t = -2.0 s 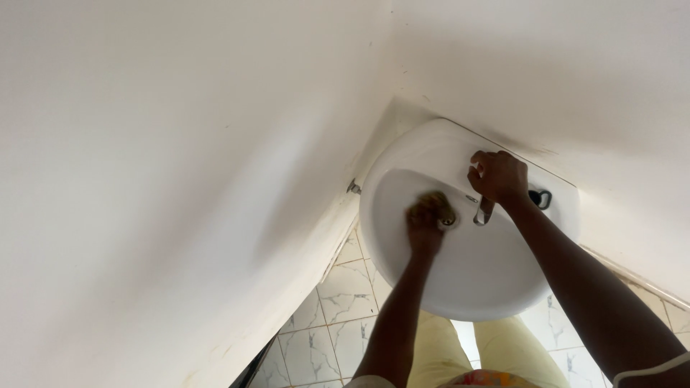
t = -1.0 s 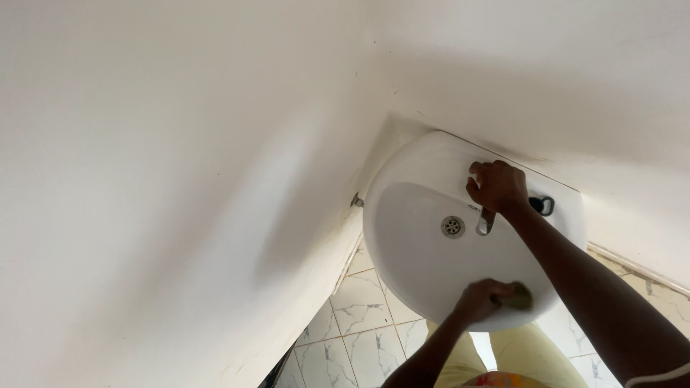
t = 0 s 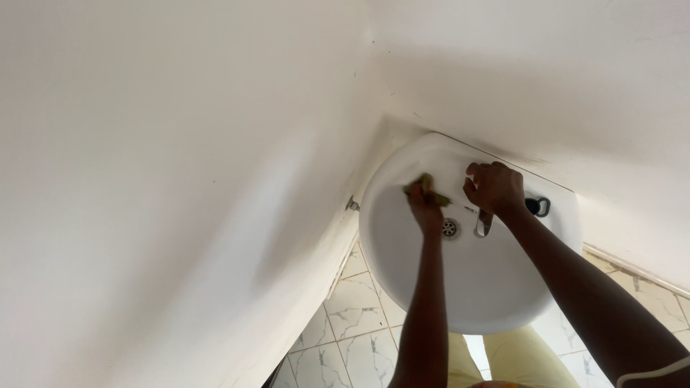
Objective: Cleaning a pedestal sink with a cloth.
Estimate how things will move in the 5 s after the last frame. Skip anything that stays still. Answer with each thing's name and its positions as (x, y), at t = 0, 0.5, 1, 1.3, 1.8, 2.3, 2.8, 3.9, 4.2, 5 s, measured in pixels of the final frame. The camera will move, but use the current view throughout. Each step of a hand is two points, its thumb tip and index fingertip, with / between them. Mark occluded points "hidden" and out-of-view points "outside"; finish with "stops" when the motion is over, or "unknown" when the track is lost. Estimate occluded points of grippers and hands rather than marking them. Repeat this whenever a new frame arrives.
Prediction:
olive green cloth: (428, 189) (463, 227) (493, 260) (435, 212) (428, 224) (513, 269) (450, 226) (482, 227) (457, 215) (443, 244)
left hand: (427, 187)/(425, 177) (473, 204)/(467, 193) (497, 251)/(492, 239) (423, 226)/(423, 208) (433, 240)/(428, 226) (501, 295)/(503, 287) (460, 236)/(459, 227) (511, 240)/(493, 223) (480, 217)/(464, 208) (451, 252)/(445, 255)

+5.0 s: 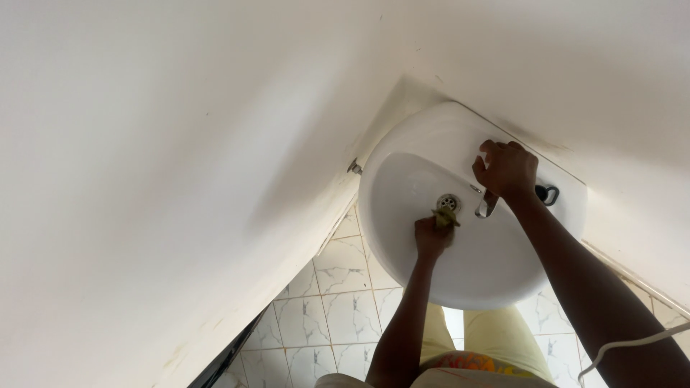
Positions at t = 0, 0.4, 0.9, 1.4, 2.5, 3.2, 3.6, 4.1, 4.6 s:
olive green cloth: (445, 218) (432, 228) (454, 308) hidden (453, 208) (466, 206) (467, 213) (456, 230) hidden
left hand: (452, 226)/(445, 228) (432, 230)/(432, 218) (461, 304)/(476, 295) (470, 257)/(466, 257) (467, 207)/(471, 205) (477, 206)/(481, 203) (464, 215)/(471, 226) (446, 220)/(467, 233) (473, 233)/(467, 238)
right hand: (481, 161)/(486, 153) (476, 171)/(477, 156) (439, 290)/(425, 287) (445, 229)/(441, 233) (508, 177)/(528, 162) (509, 184)/(501, 168) (511, 233)/(501, 231) (459, 207)/(452, 206) (449, 196)/(453, 209)

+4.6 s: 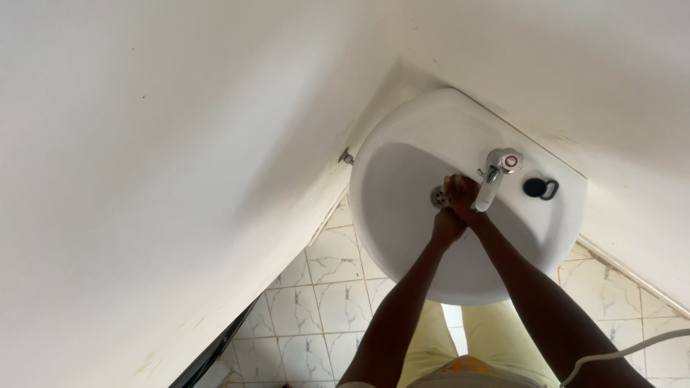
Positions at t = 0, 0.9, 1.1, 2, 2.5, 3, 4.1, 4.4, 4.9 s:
olive green cloth: hidden hidden hidden (448, 191) (462, 184) (451, 191) (466, 225) (459, 222) (479, 251)
chrome tap knob with red ring: (510, 161) (510, 161) (510, 161) (510, 161) (501, 152) (494, 157) (500, 155) stops
left hand: (469, 215)/(462, 221) (456, 228)/(462, 232) (472, 235)/(462, 233) (444, 192)/(443, 185) (456, 183)/(460, 180) (447, 190)/(452, 189) (453, 211)/(476, 222) (478, 251)/(474, 216) (479, 259)/(486, 254)
right hand: (445, 178)/(449, 191) (453, 212)/(442, 208) (445, 213)/(443, 210) (489, 205)/(489, 197) (513, 163)/(483, 148) (481, 156)/(506, 147) (477, 208)/(464, 200) (480, 209)/(469, 180) (492, 248)/(440, 206)

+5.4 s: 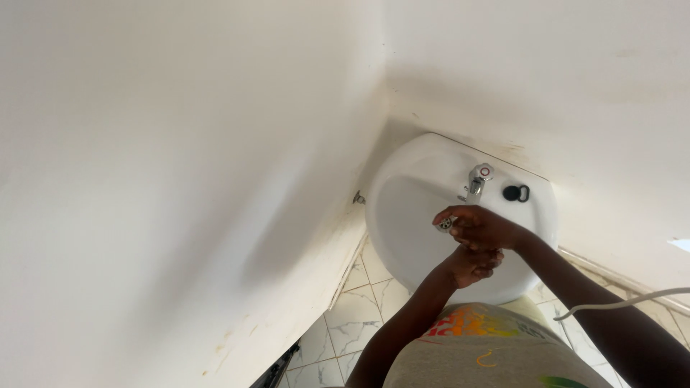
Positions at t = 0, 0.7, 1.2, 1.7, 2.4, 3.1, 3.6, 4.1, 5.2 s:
olive green cloth: hidden hidden hidden (480, 219) (498, 250) hidden hidden hidden (469, 236)
left hand: (498, 257)/(494, 250) (476, 238)/(472, 240) (478, 234)/(470, 234) (498, 233)/(491, 227) (509, 243)/(518, 244) (489, 239)/(484, 241) (477, 232)/(469, 232) (476, 234)/(466, 231) (457, 236)/(456, 220)
right hand: (451, 233)/(436, 225) (460, 204)/(457, 206) (468, 201)/(463, 204) (486, 189)/(473, 195) (506, 234)/(474, 223) (459, 201)/(459, 212) (464, 194)/(461, 207) (472, 198)/(466, 210) (484, 240)/(473, 204)

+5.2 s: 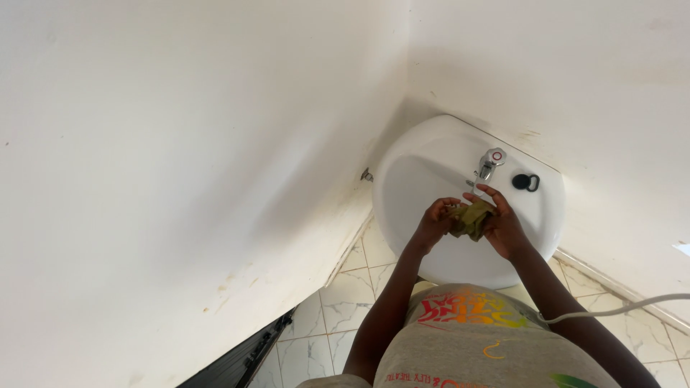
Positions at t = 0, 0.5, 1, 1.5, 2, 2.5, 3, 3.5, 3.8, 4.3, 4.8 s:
olive green cloth: (469, 219) (465, 206) (459, 217) (476, 240) (443, 223) (439, 168) (453, 224) (445, 181) (430, 205) (445, 202) (389, 165)
left hand: (457, 218)/(457, 202) (435, 200)/(440, 197) (430, 201)/(433, 203) (412, 216)/(409, 211) (394, 228)/(383, 228) (398, 221)/(387, 224) (398, 218)/(389, 221) (391, 222)/(383, 224) (393, 221)/(385, 224) (391, 218)/(384, 221) (386, 219)/(379, 224)
right hand: (484, 223)/(478, 187) (484, 204)/(480, 202) (486, 226)/(481, 209) (488, 237)/(488, 232) (446, 251)/(439, 240) (436, 192)/(434, 172) (449, 239)/(459, 244) (441, 206)/(443, 188) (432, 231)/(428, 216) (449, 226)/(453, 222) (400, 184)/(386, 173)

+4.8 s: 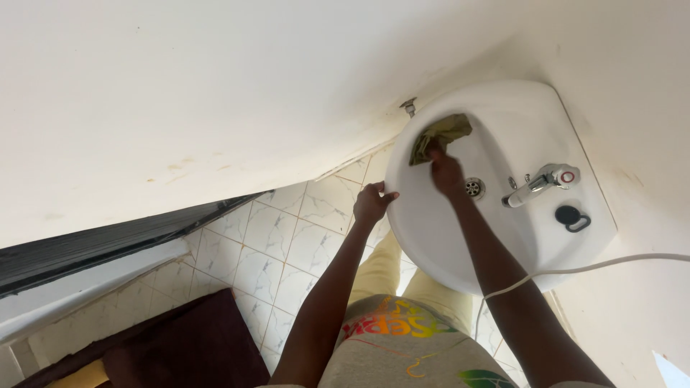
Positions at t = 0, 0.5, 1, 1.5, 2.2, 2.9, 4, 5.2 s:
olive green cloth: (440, 136) (477, 189) (444, 250) (534, 235) (485, 233) (580, 213) (567, 240) (589, 253)
black sink plug with ring: (571, 218) (571, 218) (571, 218) (571, 218) (571, 218) hidden (488, 227) (543, 169)
left hand: (399, 193)/(389, 191) (400, 194)/(390, 191) (403, 201)/(386, 190) (400, 204)/(388, 194) (400, 203)/(388, 195) (396, 205)/(389, 181) (483, 244)/(500, 239) (523, 183)/(517, 156)
right hand: (437, 162)/(431, 142) (467, 204)/(478, 197) (435, 264)/(448, 256) (539, 243)/(535, 258) (502, 237)/(503, 237) (563, 230)/(576, 215) (535, 253)/(552, 231) (583, 269)/(602, 256)

